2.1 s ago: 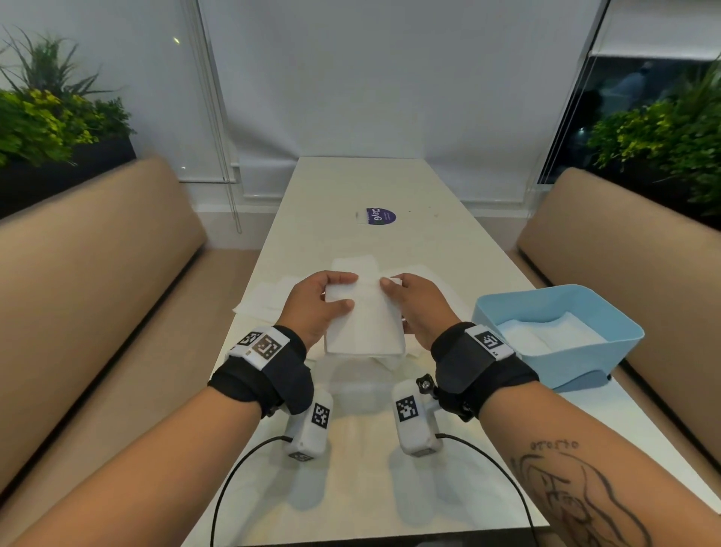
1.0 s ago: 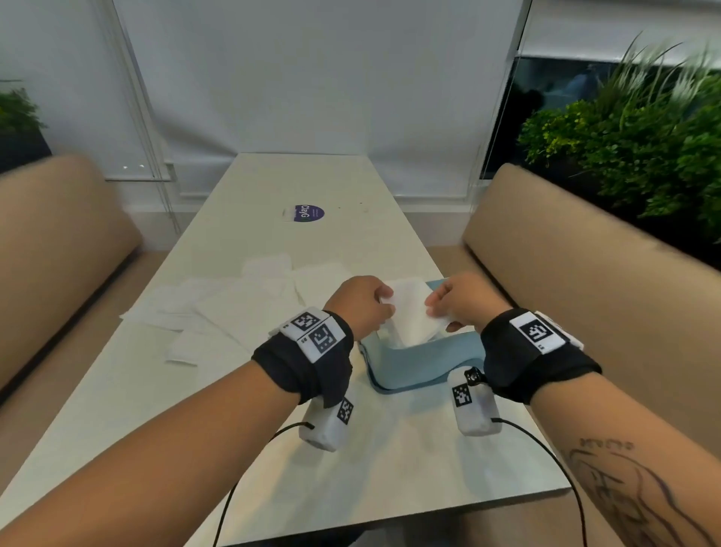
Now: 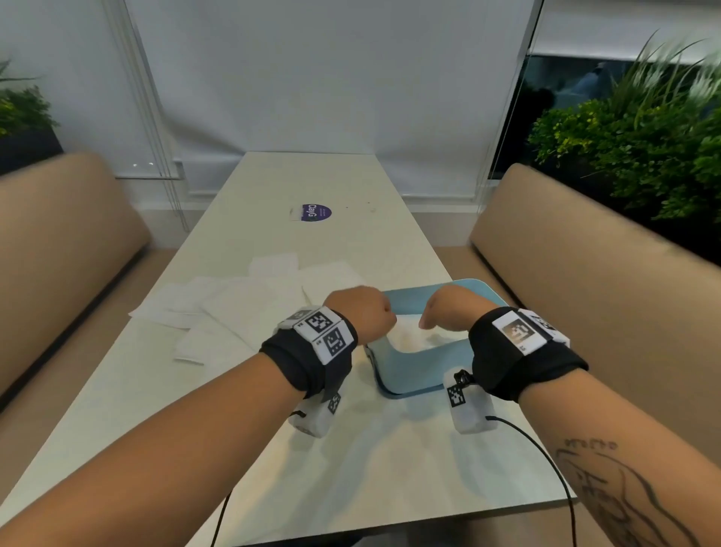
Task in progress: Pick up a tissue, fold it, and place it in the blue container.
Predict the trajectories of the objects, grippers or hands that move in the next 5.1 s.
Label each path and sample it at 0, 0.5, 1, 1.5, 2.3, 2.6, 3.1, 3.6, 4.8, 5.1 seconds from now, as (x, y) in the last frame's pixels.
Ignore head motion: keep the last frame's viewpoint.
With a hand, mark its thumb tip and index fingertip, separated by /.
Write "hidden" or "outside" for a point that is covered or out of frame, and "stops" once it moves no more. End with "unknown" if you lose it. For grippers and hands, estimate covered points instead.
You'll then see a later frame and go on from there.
white tissue: (255, 308) (255, 308) (255, 308) (251, 313) (223, 325) (217, 317) (210, 319) (227, 308) (224, 307) (220, 308)
left hand: (389, 310)/(382, 324) (251, 301)/(256, 312) (205, 335)/(211, 342) (231, 332)/(236, 327) (205, 309)/(212, 274) (196, 294)/(214, 276) (198, 304)/(198, 273) (204, 320)/(210, 280) (221, 320)/(237, 307) (220, 325)/(235, 313)
right hand: (421, 323)/(429, 314) (294, 307)/(306, 310) (264, 336)/(289, 309) (274, 328)/(296, 308) (275, 294)/(263, 288) (271, 311)/(242, 257) (237, 327)/(211, 324) (243, 299)/(259, 313) (241, 288)/(252, 305) (243, 291)/(260, 300)

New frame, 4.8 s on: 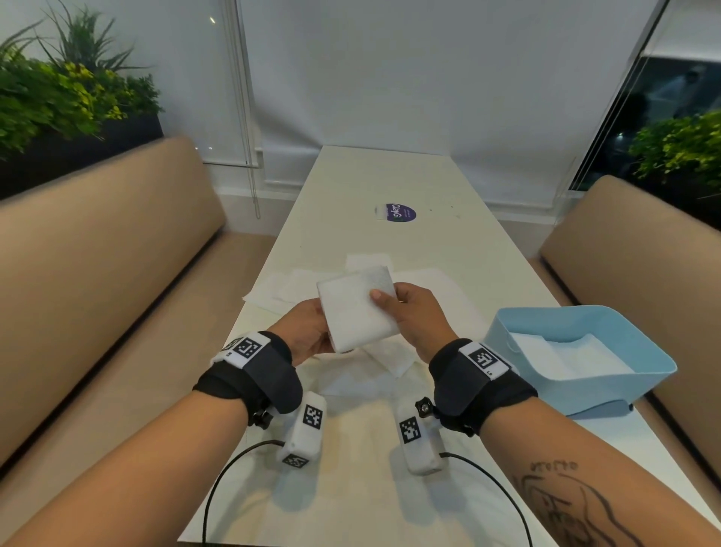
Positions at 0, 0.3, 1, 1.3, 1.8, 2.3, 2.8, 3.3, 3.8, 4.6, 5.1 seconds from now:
white tissue: (358, 308) (357, 309) (356, 308) (363, 308) (365, 286) (385, 285) (556, 272) (584, 341) (587, 355) (578, 359) (584, 357)
left hand: (348, 319)/(362, 307) (348, 324)/(362, 314) (350, 329)/(345, 301) (348, 322)/(353, 288) (359, 317)/(364, 294) (369, 322)/(381, 283) (476, 329)/(496, 304) (513, 375)/(534, 367) (512, 370)/(524, 367) (513, 371)/(524, 368) (436, 329)/(437, 323)
right hand: (371, 290)/(376, 308) (370, 293)/(391, 305) (375, 289)/(389, 287) (382, 284)/(398, 274) (360, 320)/(381, 296) (420, 286)/(414, 283) (576, 277)/(583, 258) (613, 346)/(615, 327) (622, 338)/(613, 338) (579, 383)/(574, 381) (490, 293)/(507, 302)

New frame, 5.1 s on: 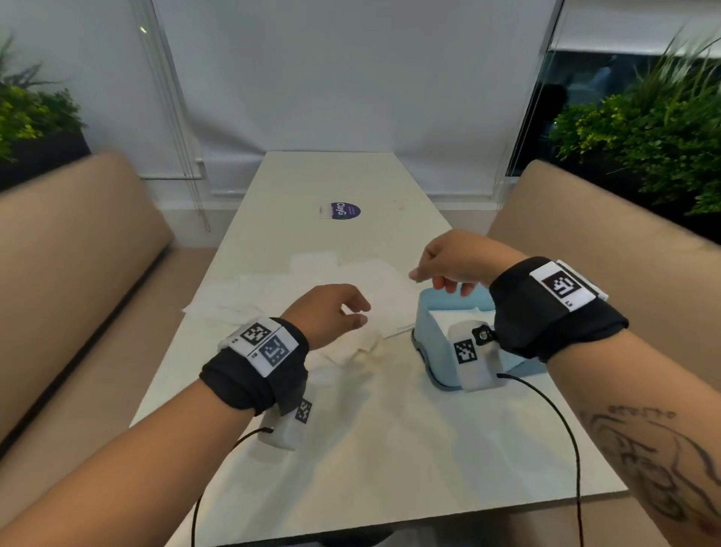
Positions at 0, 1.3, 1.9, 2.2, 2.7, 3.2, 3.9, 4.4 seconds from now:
white tissue: (321, 299) (287, 306) (284, 318) (274, 315) (277, 318) (279, 300) (289, 291) (282, 296)
left hand: (366, 314)/(369, 307) (281, 340)/(278, 345) (284, 302)/(285, 302) (285, 286)/(295, 280) (261, 289)/(274, 277) (263, 306)/(261, 265) (271, 312)/(260, 259) (272, 278)/(269, 269)
right hand: (410, 273)/(427, 280) (309, 336)/(317, 335) (301, 319)/(308, 322) (281, 320)/(289, 328) (319, 291)/(279, 264) (295, 307)/(299, 310) (304, 286)/(312, 287) (296, 293)/(320, 294)

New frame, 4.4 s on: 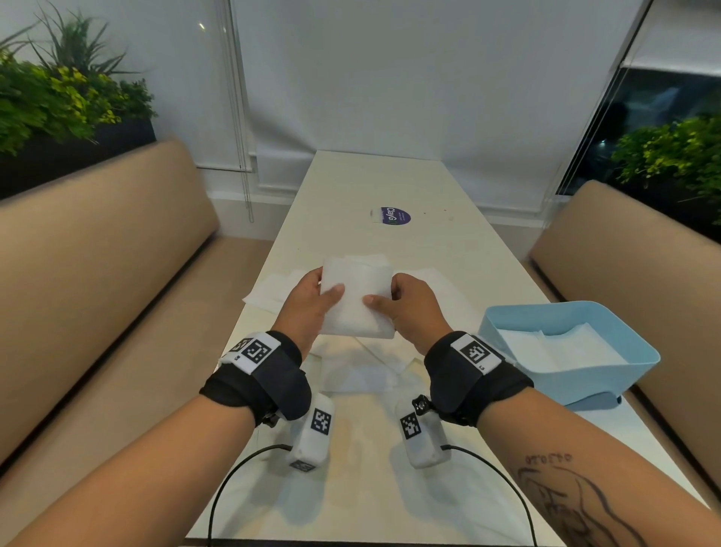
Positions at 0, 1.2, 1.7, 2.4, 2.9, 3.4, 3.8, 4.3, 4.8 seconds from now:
white tissue: (357, 299) (379, 290) (515, 263) (534, 352) (530, 344) stops
left hand: (346, 280)/(341, 270) (370, 318)/(353, 276) (485, 292)/(493, 278) (518, 345)/(501, 358) (487, 302)/(480, 308) (342, 305)/(341, 313) (334, 323)/(334, 330) (355, 334)/(352, 322) (350, 297)/(347, 308)
right hand: (364, 296)/(389, 300) (407, 317)/(414, 303) (552, 288)/(567, 275) (554, 357)/(555, 352) (529, 320)/(538, 317) (391, 318)/(403, 321) (371, 344)/(392, 309) (378, 316)/(393, 302) (376, 293)/(380, 291)

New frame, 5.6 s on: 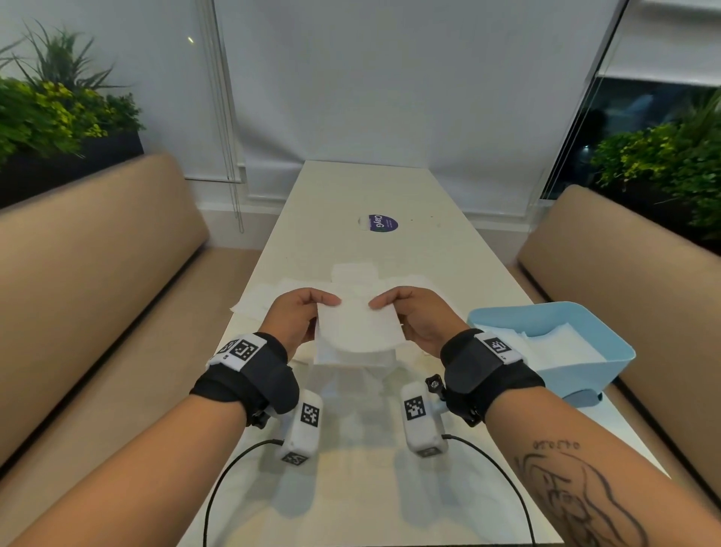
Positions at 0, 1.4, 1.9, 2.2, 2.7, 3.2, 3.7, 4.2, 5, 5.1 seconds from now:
white tissue: (357, 327) (363, 320) (366, 332) (367, 336) (368, 349) (416, 315) (558, 299) (562, 337) (530, 354) (529, 354)
left hand: (322, 311)/(337, 305) (347, 308)/(330, 304) (338, 308)/(335, 312) (340, 307)/(341, 310) (359, 294)/(356, 306) (390, 269)/(389, 284) (478, 331)/(489, 313) (495, 368)/(485, 354) (495, 392)/(461, 375) (498, 390)/(461, 374)
right hand: (389, 315)/(373, 309) (390, 276)/(389, 287) (371, 284)/(376, 294) (370, 292)/(377, 306) (359, 304)/(368, 316) (427, 290)/(431, 296) (577, 273)/(572, 281) (576, 317)/(584, 309) (535, 361)/(519, 344) (541, 364)/(517, 344)

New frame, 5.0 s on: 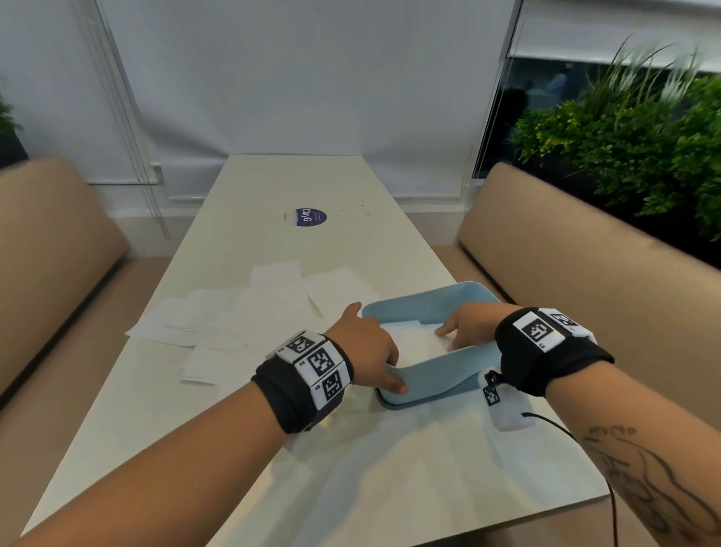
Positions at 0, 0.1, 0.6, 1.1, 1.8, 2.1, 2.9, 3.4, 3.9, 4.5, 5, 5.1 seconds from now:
white tissue: (265, 316) (265, 316) (265, 316) (265, 316) (265, 316) (267, 328) (259, 341) (270, 332) (270, 314) (240, 318) stops
left hand: (408, 385)/(379, 371) (411, 382)/(378, 370) (406, 381)/(380, 370) (341, 307)/(334, 310) (218, 360)/(220, 361) (229, 363)/(229, 362) (227, 319)/(207, 288) (249, 324)/(233, 289) (222, 340)/(219, 333) (214, 300)/(227, 297) (191, 281)/(220, 295) (190, 282)/(217, 296)
right hand: (451, 346)/(438, 330) (456, 348)/(436, 330) (463, 350)/(452, 353) (377, 306)/(385, 304) (280, 354)/(309, 317) (285, 356)/(308, 314) (264, 306)/(273, 308) (267, 305)/(265, 296) (297, 276)/(301, 261) (248, 320)/(231, 302) (251, 348)/(223, 315) (254, 341)/(224, 315)

